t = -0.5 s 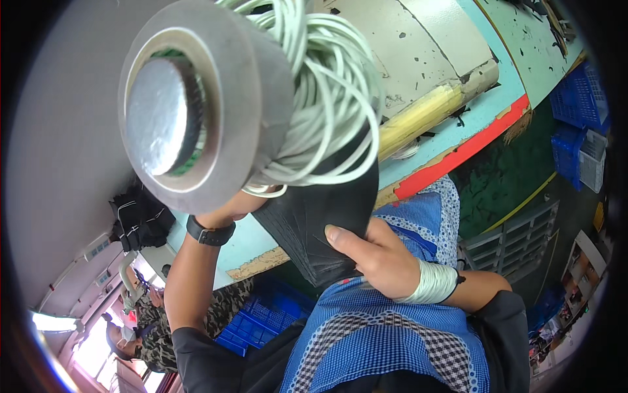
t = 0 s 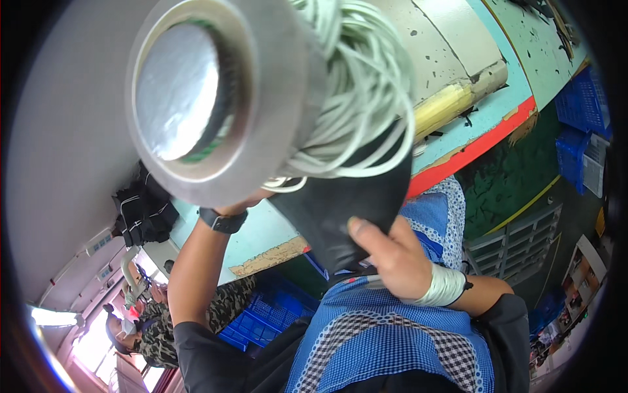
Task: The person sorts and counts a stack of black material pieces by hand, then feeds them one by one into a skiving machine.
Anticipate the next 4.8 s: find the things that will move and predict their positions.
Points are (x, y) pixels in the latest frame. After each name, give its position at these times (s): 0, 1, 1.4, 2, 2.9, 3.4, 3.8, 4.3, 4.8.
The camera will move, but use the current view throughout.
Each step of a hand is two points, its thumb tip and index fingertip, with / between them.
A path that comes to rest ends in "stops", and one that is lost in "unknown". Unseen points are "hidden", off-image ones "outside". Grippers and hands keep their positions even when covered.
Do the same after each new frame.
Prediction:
thick stack of black material pieces: (345, 201) (342, 241) (353, 233) (339, 205) (334, 222) (345, 210) (354, 221) (331, 222) (361, 220)
small fanned bunch of black material pieces: hidden (449, 36) (452, 50) stops
left hand: (281, 152)/(281, 153) (347, 202)/(333, 202) (326, 273)/(305, 170) (327, 183)/(323, 176) (291, 162)/(293, 154) (309, 145)/(310, 148) (303, 146)/(304, 141) (313, 156)/(316, 152) (292, 146)/(297, 143)
right hand: (354, 218)/(345, 231) (451, 119)/(453, 66) (370, 263)/(339, 243) (360, 249)/(356, 237) (340, 232)/(338, 241) (354, 217)/(348, 220) (363, 206)/(358, 208) (348, 232)/(345, 228) (369, 212)/(363, 202)

